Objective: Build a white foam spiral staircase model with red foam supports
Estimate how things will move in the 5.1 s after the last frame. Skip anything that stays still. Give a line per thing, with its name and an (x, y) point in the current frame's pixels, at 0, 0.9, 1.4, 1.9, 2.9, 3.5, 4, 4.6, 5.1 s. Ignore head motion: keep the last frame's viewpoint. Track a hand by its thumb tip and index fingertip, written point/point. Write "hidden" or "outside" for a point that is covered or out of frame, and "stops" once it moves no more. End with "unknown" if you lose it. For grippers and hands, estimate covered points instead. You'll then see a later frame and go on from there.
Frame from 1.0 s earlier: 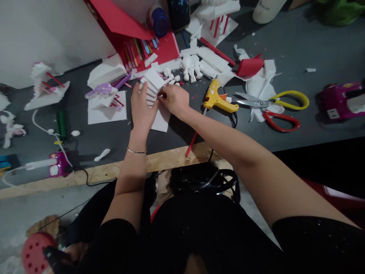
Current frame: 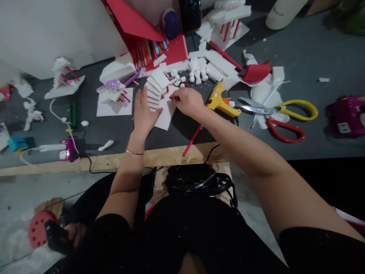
scissors with red and yellow handles: (275, 114) (275, 114) (275, 114) (275, 114) (270, 114) (280, 111) (220, 113) (204, 117) (204, 117)
long red foam stick: (192, 141) (192, 141) (192, 141) (192, 141) (180, 120) (166, 116) (166, 116) (165, 116) (169, 112)
short red foam support: (175, 98) (165, 96) (164, 95) hidden hidden hidden hidden hidden hidden
left hand: (165, 110)/(147, 89) (164, 109)/(148, 91) (164, 110)/(148, 91) (158, 111)/(141, 91) (177, 125)/(178, 124) (170, 111)/(173, 113) (170, 112)/(172, 114) (166, 111)/(170, 117) (169, 110)/(171, 117)
right hand: (174, 102)/(169, 101) (164, 98)/(162, 97) (164, 98)/(164, 96) (222, 93)/(219, 96) (275, 123)/(268, 116) (275, 122)/(297, 109) (211, 124)/(215, 113) (195, 127)/(199, 116) (195, 128)/(198, 117)

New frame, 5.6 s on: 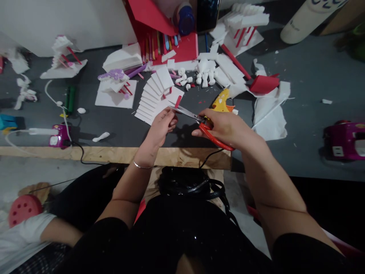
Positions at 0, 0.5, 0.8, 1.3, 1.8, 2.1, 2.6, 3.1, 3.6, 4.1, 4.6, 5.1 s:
scissors with red and yellow handles: (204, 123) (202, 123) (200, 124) (200, 126) (197, 126) (197, 128) (200, 129) (200, 125) (203, 121) (207, 121) (225, 102) (225, 97)
long red foam stick: (175, 107) (176, 107) (177, 107) (179, 108) (180, 110) (180, 110) (178, 119) (174, 121) (177, 119) (147, 159) hidden hidden
short red foam support: hidden hidden hidden hidden hidden hidden hidden hidden hidden (186, 95) (164, 82) (165, 85)
left hand: (174, 110)/(171, 118) (175, 112)/(170, 118) (177, 112)/(172, 118) (178, 113)/(174, 118) (178, 115)/(174, 122) (178, 114)/(177, 121) (162, 109)/(165, 111) (184, 99)/(181, 99) (180, 99)/(184, 96) (187, 97)/(182, 98) (161, 76)/(160, 86) (160, 77)/(162, 87)
right hand: (191, 132)/(197, 121) (190, 132)/(196, 121) (185, 132)/(194, 122) (185, 133)/(195, 123) (187, 135)/(196, 124) (185, 135)/(195, 126) (189, 135)/(199, 127) (189, 129)/(198, 124) (192, 125)/(201, 121) (201, 126)/(207, 119) (224, 109)/(222, 93) (228, 106)/(227, 92)

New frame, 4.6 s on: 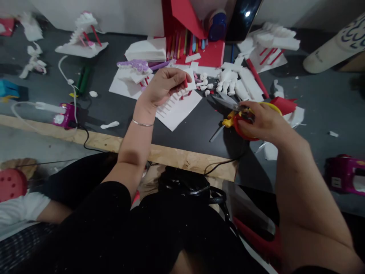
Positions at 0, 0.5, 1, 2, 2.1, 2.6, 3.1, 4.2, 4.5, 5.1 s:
short red foam support: (186, 82) (188, 85) (202, 103) (185, 100) (184, 99) (183, 99) (192, 100) (185, 96) (185, 95) (190, 98)
white foam spiral staircase model: (178, 100) (178, 100) (178, 100) (179, 92) (180, 92) (179, 92) (182, 92) stops
left hand: (185, 75)/(181, 85) (185, 76)/(184, 87) (204, 97)/(203, 103) (181, 105)/(170, 85) (182, 105)/(171, 86) (181, 105)/(171, 87) (184, 106)/(173, 81) (185, 99)/(181, 79) (184, 99)/(182, 79) (187, 101)/(180, 80)
right hand: (238, 120)/(238, 104) (242, 118)/(243, 104) (203, 108)/(201, 106) (185, 105)/(181, 103) (184, 104)/(179, 103) (184, 104)/(179, 102) (190, 106)/(185, 100) (185, 98)/(182, 97) (185, 97)/(181, 98) (186, 104)/(185, 98)

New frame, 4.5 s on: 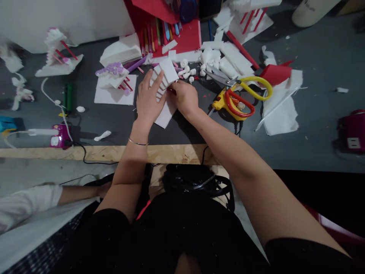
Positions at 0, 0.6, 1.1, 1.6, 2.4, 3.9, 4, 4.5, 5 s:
short red foam support: (171, 89) (176, 91) (186, 91) (182, 84) (181, 86) hidden hidden hidden hidden
left hand: (169, 93)/(163, 73) (172, 95)/(161, 74) (169, 98)/(159, 75) (168, 99)/(154, 77) (175, 93)/(173, 74) stops
right hand: (171, 91)/(168, 92) (173, 97)/(171, 92) (185, 94)/(184, 92) (180, 92)/(175, 88) (177, 88)/(176, 92) (175, 85)/(175, 90) stops

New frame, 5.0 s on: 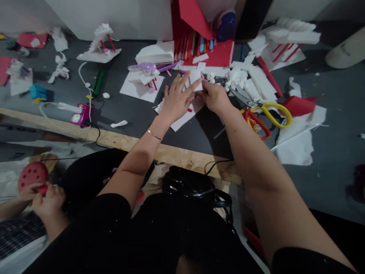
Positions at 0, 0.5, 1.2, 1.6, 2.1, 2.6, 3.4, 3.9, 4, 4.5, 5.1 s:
short red foam support: hidden (207, 94) hidden hidden (200, 90) (200, 89) (202, 90) (211, 102) (211, 104) (208, 116) (209, 115)
left hand: (194, 95)/(200, 81) (193, 94)/(197, 80) (191, 101)/(196, 88) (193, 98)/(198, 86) (193, 92)/(197, 77) (193, 92)/(195, 77) (195, 94)/(199, 81) (197, 94)/(203, 85) (196, 93)/(203, 84) (202, 97)/(202, 89) (204, 93)/(201, 87)
right hand: (197, 94)/(196, 95) (204, 99)/(202, 99) (198, 99)/(202, 99) (194, 99)/(202, 103) (197, 93)/(194, 89) (196, 91)/(194, 88) (199, 93)/(196, 88) (211, 108)/(205, 101) (211, 109)/(205, 104) (213, 117)/(208, 110) (262, 131)/(257, 132)

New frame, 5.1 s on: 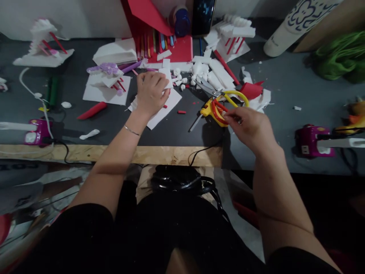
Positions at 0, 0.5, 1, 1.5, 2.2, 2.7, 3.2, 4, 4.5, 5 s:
scissors with red and yellow handles: (221, 100) (224, 101) (240, 98) (258, 95) stops
yellow hot glue gun: (210, 110) (210, 110) (210, 110) (214, 104) (235, 87) (212, 81) (207, 90) (202, 81) (198, 83) (199, 83)
left hand: (173, 91)/(169, 86) (172, 92)/(171, 88) (170, 92)/(169, 86) (165, 91)/(165, 84) (170, 88)/(162, 81) (169, 86)/(162, 80) (167, 87)/(161, 81) (168, 87)/(162, 79) (165, 86)/(160, 79) (168, 86)/(162, 80)
right hand: (227, 118)/(224, 119) (222, 115)/(223, 110) unknown

